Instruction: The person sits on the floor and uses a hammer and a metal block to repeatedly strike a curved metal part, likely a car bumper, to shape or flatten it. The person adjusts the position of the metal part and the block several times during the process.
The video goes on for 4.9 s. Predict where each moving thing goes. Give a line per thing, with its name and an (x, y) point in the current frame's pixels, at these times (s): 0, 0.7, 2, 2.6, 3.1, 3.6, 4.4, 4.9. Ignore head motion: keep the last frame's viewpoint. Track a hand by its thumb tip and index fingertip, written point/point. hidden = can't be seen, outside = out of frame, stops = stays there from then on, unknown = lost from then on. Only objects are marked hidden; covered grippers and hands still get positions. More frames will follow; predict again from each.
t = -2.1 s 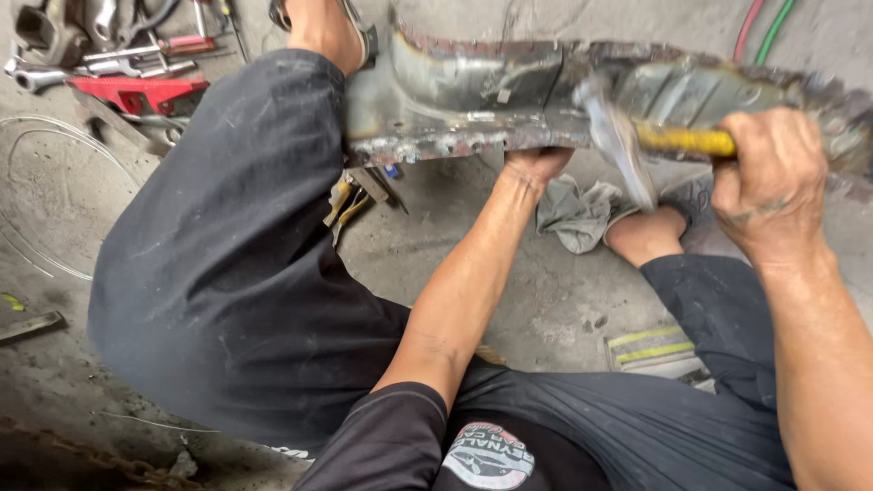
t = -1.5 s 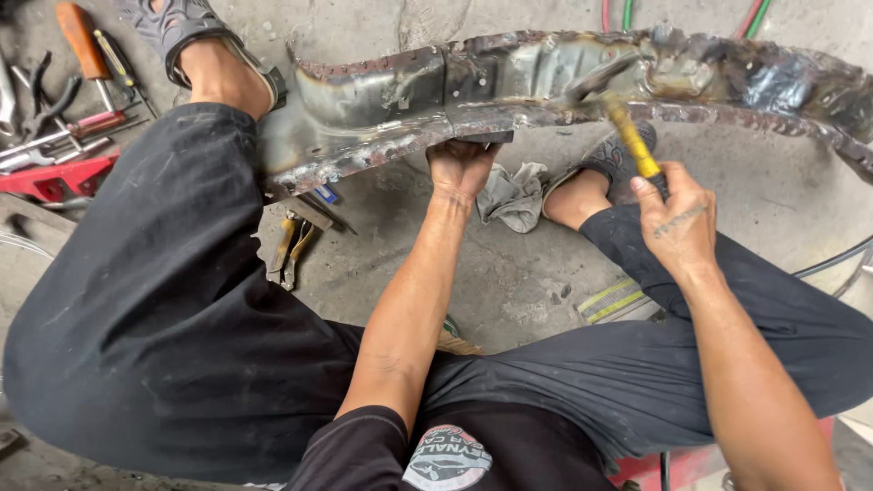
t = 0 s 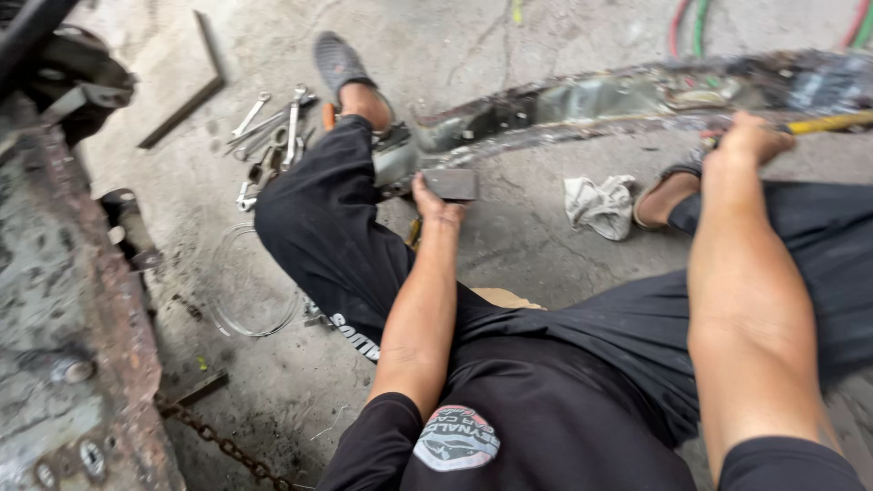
yellow-handled hammer: (816, 124) (775, 124) (757, 118) (750, 112) (752, 116) (648, 147) (560, 218) (546, 194)
rectangular metal block: (450, 184) (425, 185) (520, 181) (540, 190) (521, 171) (534, 171) (535, 180) (536, 179)
long curved metal bumper part: (689, 98) (659, 106) (652, 98) (646, 96) (645, 103) (632, 94) stops
left hand: (414, 167)/(438, 157) (396, 172)/(419, 156) (488, 170)/(510, 163) (506, 171)/(533, 171) (491, 168)/(511, 149) (499, 164)/(520, 143) (501, 175)/(519, 156) (498, 172)/(527, 160)
right hand: (752, 112)/(796, 115) (708, 117)/(758, 121) (698, 115)/(738, 109) (685, 113)/(727, 104) (698, 104)/(720, 109) (612, 198)/(627, 194) (559, 222)/(568, 218) (562, 224)/(572, 214)

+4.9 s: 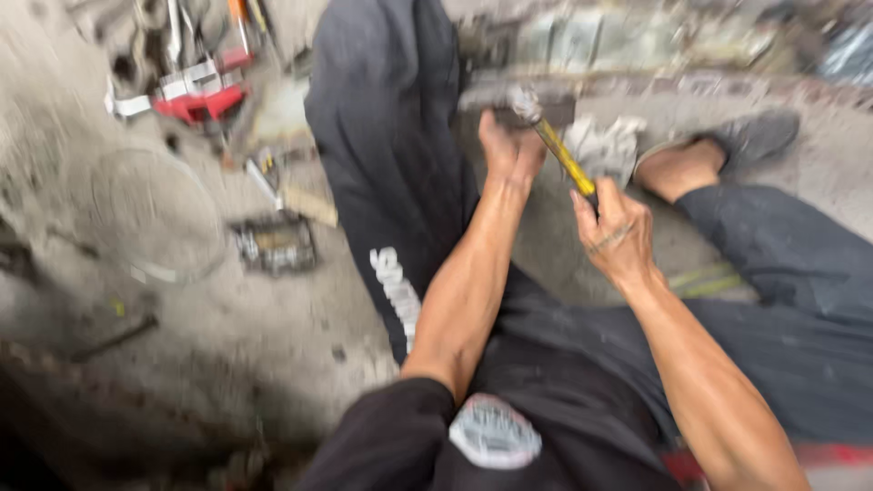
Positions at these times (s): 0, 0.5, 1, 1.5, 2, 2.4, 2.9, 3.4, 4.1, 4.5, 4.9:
yellow-handled hammer: (562, 155) (546, 234) (611, 208) (603, 157) (615, 154) (640, 161) (719, 173) (759, 224) (715, 164) (744, 181) (669, 165)
rectangular metal block: (537, 112) (536, 115) (558, 115) (571, 113) (580, 114) (585, 116) (595, 117) (595, 117) (606, 120) (610, 118) (622, 122)
left hand: (490, 97)/(529, 84) (496, 106)/(522, 83) (522, 110)/(549, 86) (533, 92)/(564, 70) (542, 94)/(574, 76) (545, 89)/(575, 69) (555, 95)/(587, 80) (551, 96)/(584, 73) (564, 106)/(593, 85) (578, 101)/(604, 81) (581, 94)/(617, 79)
right hand: (576, 198)/(590, 186) (567, 204)/(579, 196) (599, 206)/(616, 200) (608, 198)/(628, 196) (619, 199)/(634, 196) (631, 203)/(648, 210) (672, 207)/(677, 202) (692, 215)/(690, 212) (664, 207)/(666, 203) (685, 212)/(688, 208) (650, 201)/(663, 204)

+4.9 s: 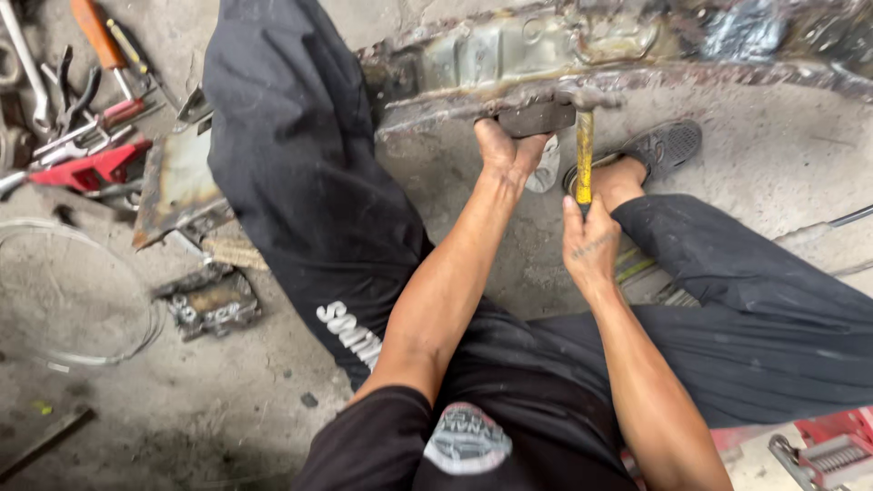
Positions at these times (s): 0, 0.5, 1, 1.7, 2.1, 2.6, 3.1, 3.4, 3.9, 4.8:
yellow-handled hammer: (584, 158) (618, 142) (692, 93) (631, 143) (572, 161) (574, 150) (559, 198) (513, 189) (510, 216) (606, 148)
rectangular metal block: (536, 119) (550, 114) (552, 114) (548, 122) (529, 123) (519, 118) (504, 124) (506, 122) (488, 123) (517, 118)
left hand: (493, 97)/(524, 78) (503, 89)/(535, 71) (505, 89)/(538, 70) (501, 89)/(534, 73) (492, 90)/(520, 74) (486, 91)/(513, 72) (475, 100)/(497, 82) (455, 121)/(467, 116) (445, 103)/(463, 96) (478, 95)/(507, 78)
right hand: (572, 195)/(585, 195) (607, 187)/(612, 190) (709, 150)/(722, 136) (640, 185)/(660, 168) (574, 191)/(591, 189) (564, 193)/(576, 191) (549, 205)/(560, 189) (521, 213)/(535, 203) (510, 214)/(520, 202) (579, 192)/(588, 192)

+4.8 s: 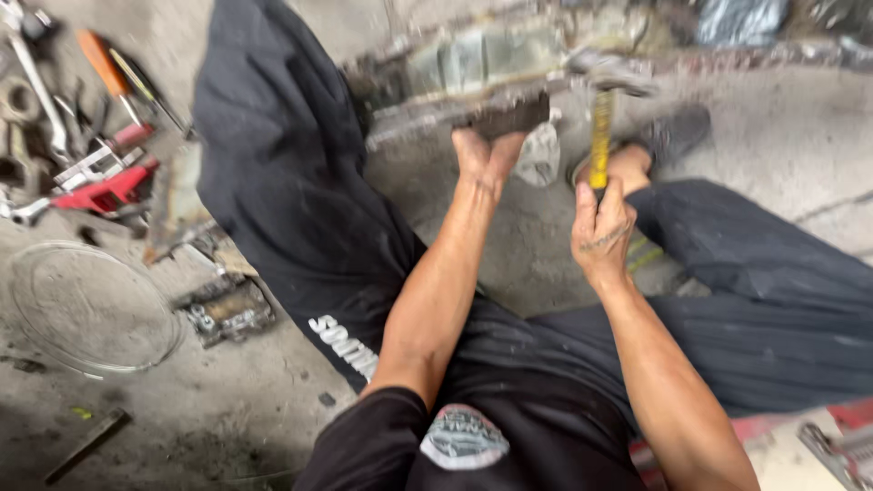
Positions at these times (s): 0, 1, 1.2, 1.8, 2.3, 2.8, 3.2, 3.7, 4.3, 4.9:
yellow-handled hammer: (600, 142) (645, 158) (678, 150) (735, 196) (669, 158) (693, 144) (672, 142) (594, 166) (580, 147) (587, 95)
rectangular metal block: (510, 117) (596, 106) (605, 107) (617, 105) (620, 102) (631, 105) (630, 107) (538, 174) (460, 181) (516, 244)
long curved metal bumper part: (608, 33) (608, 33) (608, 33) (608, 33) (608, 33) (608, 33) (608, 33) (608, 33) (608, 33) (639, 64)
left hand: (469, 97)/(497, 77) (559, 82)/(590, 66) (560, 88)/(589, 70) (584, 90)/(611, 71) (578, 86)/(606, 72) (587, 78)/(619, 68) (582, 90)/(618, 78) (506, 142)/(526, 146) (428, 153)/(449, 142) (487, 211)/(506, 198)
right hand: (575, 188)/(585, 188) (629, 191)/(632, 197) (633, 197)/(631, 211) (669, 189)/(664, 190) (654, 186)/(657, 184) (651, 181)/(640, 192) (637, 181)/(627, 198) (570, 205)/(569, 208) (570, 167)/(563, 168) (574, 106)/(574, 107)

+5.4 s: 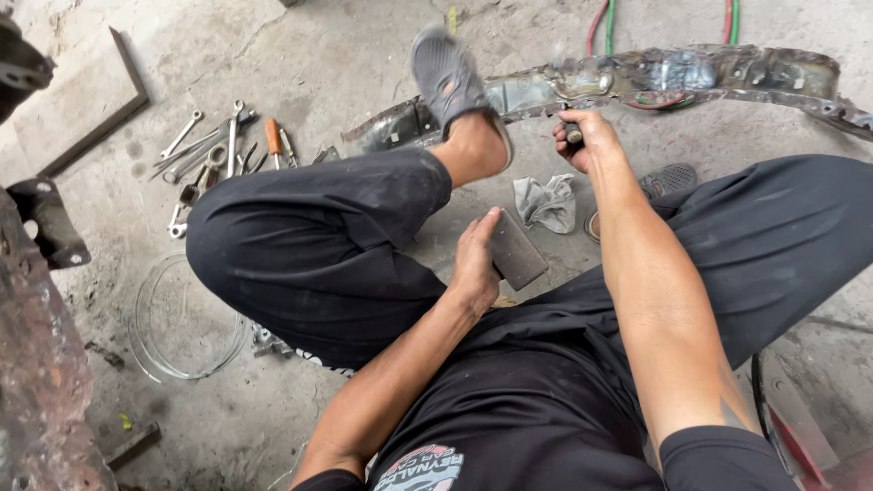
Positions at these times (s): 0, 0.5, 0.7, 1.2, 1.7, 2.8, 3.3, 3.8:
yellow-handled hammer: (570, 125) (574, 149) (584, 184) (613, 128) (597, 144) (557, 177) (504, 222) (534, 196)
rectangular metal block: (513, 251) (517, 249) (519, 255) (525, 258) (511, 246) (569, 199) (515, 219) (514, 181)
long curved metal bumper part: (587, 82) (647, 45) (647, 45) (647, 45) (647, 45) (647, 45) (580, 3) outside
left hand: (494, 212)/(505, 213) (495, 209)/(504, 213) (497, 214)/(506, 217) (510, 214)/(517, 217) (496, 210)/(503, 212) (570, 169)/(565, 174) (514, 213)/(501, 204) (515, 53)/(504, 36)
right hand: (558, 109)/(558, 116) (556, 148)/(559, 155) (564, 166)/(566, 172) (597, 136)/(595, 139) (587, 159)/(589, 159) (576, 232)/(576, 190) outside outside

